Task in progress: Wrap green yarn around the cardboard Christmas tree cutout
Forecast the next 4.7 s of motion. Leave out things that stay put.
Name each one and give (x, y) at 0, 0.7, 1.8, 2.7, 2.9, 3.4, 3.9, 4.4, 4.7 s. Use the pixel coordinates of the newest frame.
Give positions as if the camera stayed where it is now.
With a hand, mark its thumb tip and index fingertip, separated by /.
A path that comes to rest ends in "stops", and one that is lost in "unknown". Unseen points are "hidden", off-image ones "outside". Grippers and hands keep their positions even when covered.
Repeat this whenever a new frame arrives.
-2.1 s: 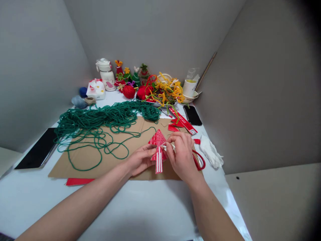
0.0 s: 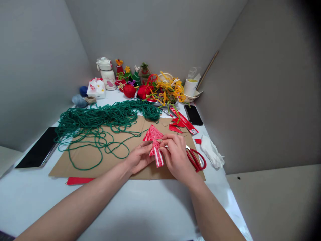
red cardboard Christmas tree cutout: (154, 142) (153, 141) (154, 141) (154, 142) (154, 141) (151, 142) (155, 176) (153, 181) (153, 177)
white tape backing strip: (160, 157) (175, 142) hidden hidden hidden hidden hidden hidden hidden
white tape backing strip: (157, 159) (157, 159) (158, 160) (158, 160) (158, 159) (182, 138) hidden hidden hidden
left hand: (152, 145)/(152, 142) (151, 142)/(157, 139) (153, 145)/(153, 141) (154, 146)/(155, 142) (153, 145)/(155, 141) (146, 141)/(155, 141) (145, 178)/(159, 181) (141, 183)/(157, 190) (142, 179)/(159, 184)
right hand: (164, 148)/(161, 149) (177, 139)/(176, 139) (160, 149)/(156, 151) (162, 148)/(159, 149) (163, 149)/(161, 151) (189, 132)/(183, 132) (179, 133)/(176, 138) (161, 132)/(162, 133) (158, 128)/(158, 130)

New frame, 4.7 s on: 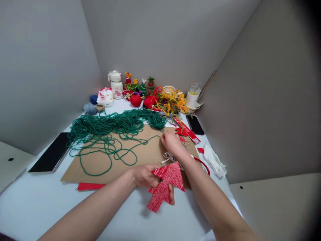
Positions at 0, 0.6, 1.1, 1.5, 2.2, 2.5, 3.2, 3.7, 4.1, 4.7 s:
red cardboard Christmas tree cutout: (166, 183) (159, 179) (149, 175) (151, 177) (154, 181) (154, 181) (155, 183) (153, 186) (152, 183) (149, 183)
left hand: (156, 185)/(171, 190) (150, 177)/(163, 180) (143, 170)/(154, 175) (144, 174)/(156, 178) (151, 180)/(160, 182) (151, 182)/(160, 176) (156, 192)/(158, 188) (154, 196)/(157, 191) (153, 190)/(155, 188) (149, 187)/(157, 184)
right hand: (164, 137)/(163, 139) (179, 136)/(182, 142) (174, 148)/(172, 146) (173, 152)/(171, 152) (174, 158)/(170, 161) (172, 160)/(169, 161) (170, 165)/(167, 164) (169, 168)/(166, 170) (171, 168)/(168, 170) (171, 166)/(168, 162)

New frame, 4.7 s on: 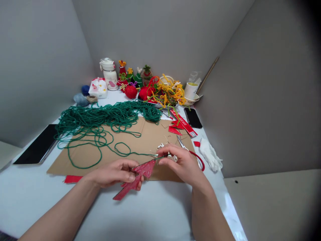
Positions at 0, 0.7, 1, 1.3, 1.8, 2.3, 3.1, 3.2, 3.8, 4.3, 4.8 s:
red cardboard Christmas tree cutout: (136, 177) (134, 180) (133, 172) (133, 170) (133, 173) (133, 175) (132, 179) (132, 179) (132, 178) (134, 174) (140, 172)
left hand: (135, 180)/(146, 177) (128, 182)/(141, 179) (130, 171)/(139, 169) (131, 167)/(139, 168) (132, 169)/(138, 170) (131, 171)/(136, 171) (128, 175)/(138, 179) (128, 175)/(137, 182) (128, 173)/(136, 180) (130, 171)/(138, 173) (136, 174)/(146, 169)
right hand: (162, 159)/(158, 156) (157, 162)/(153, 163) (157, 158)/(154, 160) (159, 157)/(155, 157) (160, 157)/(155, 158) (159, 158)/(156, 160) (158, 159)/(155, 160) (158, 160)/(155, 161) (157, 160)/(156, 160) (158, 158)/(155, 159) (159, 153)/(156, 156)

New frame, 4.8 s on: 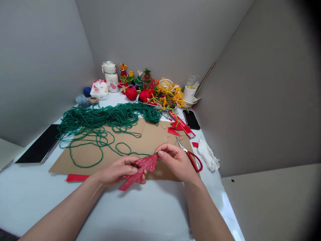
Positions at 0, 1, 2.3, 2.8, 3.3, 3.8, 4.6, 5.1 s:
red cardboard Christmas tree cutout: (140, 170) (140, 163) (131, 177) (130, 169) (130, 166) (131, 170) (131, 186) (133, 173)
left hand: (137, 172)/(147, 168) (138, 167)/(144, 161) (127, 169)/(134, 179) (126, 163)/(132, 171) (128, 157)/(134, 168) (130, 161)/(136, 172) (128, 179)/(135, 186) (129, 168)/(138, 170)
right hand: (159, 152)/(156, 154) (160, 150)/(157, 149) (155, 162)/(151, 164) (155, 160)/(153, 162) (158, 157)/(153, 157) (157, 160)/(151, 161) (154, 173)/(153, 173) (155, 161)/(152, 161)

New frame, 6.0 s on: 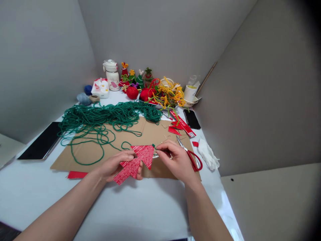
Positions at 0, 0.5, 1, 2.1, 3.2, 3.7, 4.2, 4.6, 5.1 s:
red cardboard Christmas tree cutout: (135, 163) (131, 168) (132, 179) (136, 168) (136, 161) (134, 175) (133, 176) (132, 162) (131, 164)
left hand: (134, 159)/(138, 160) (131, 158)/(136, 171) (132, 169)/(136, 183) (132, 166)/(143, 168) (134, 156)/(142, 159) (134, 165)/(142, 178) (130, 169)/(145, 178) (127, 156)/(138, 165) (130, 155)/(140, 164)
right hand: (159, 151)/(156, 152) (159, 158)/(151, 159) (155, 168)/(153, 169) (155, 155)/(153, 154) (161, 152)/(155, 151) (158, 161)/(154, 161) (155, 162)/(151, 163) (155, 158)/(151, 160) (158, 159)/(153, 156)

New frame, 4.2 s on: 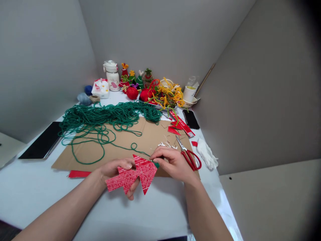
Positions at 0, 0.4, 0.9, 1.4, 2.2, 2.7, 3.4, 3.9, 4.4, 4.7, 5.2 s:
red cardboard Christmas tree cutout: (134, 174) (132, 160) (132, 162) (133, 174) (131, 166) (135, 169) (136, 171) (141, 168) (142, 166) (142, 167) (138, 163)
left hand: (131, 168)/(146, 176) (128, 155)/(138, 164) (131, 154)/(140, 163) (133, 165)/(144, 176) (128, 159)/(142, 165) (132, 165)/(147, 166) (135, 168)/(149, 159) (141, 168)/(148, 156) (141, 167)/(147, 155) (142, 167)/(148, 156) (133, 164)/(145, 147)
right hand: (155, 160)/(151, 162) (155, 157)/(151, 158) (158, 157)/(153, 155) (156, 162)/(153, 160) (154, 161)/(151, 163) (161, 151)/(155, 150) (156, 156)/(154, 157) (158, 152)/(155, 154) (161, 148)/(154, 146) (158, 151)/(156, 152) (161, 148)/(153, 142)

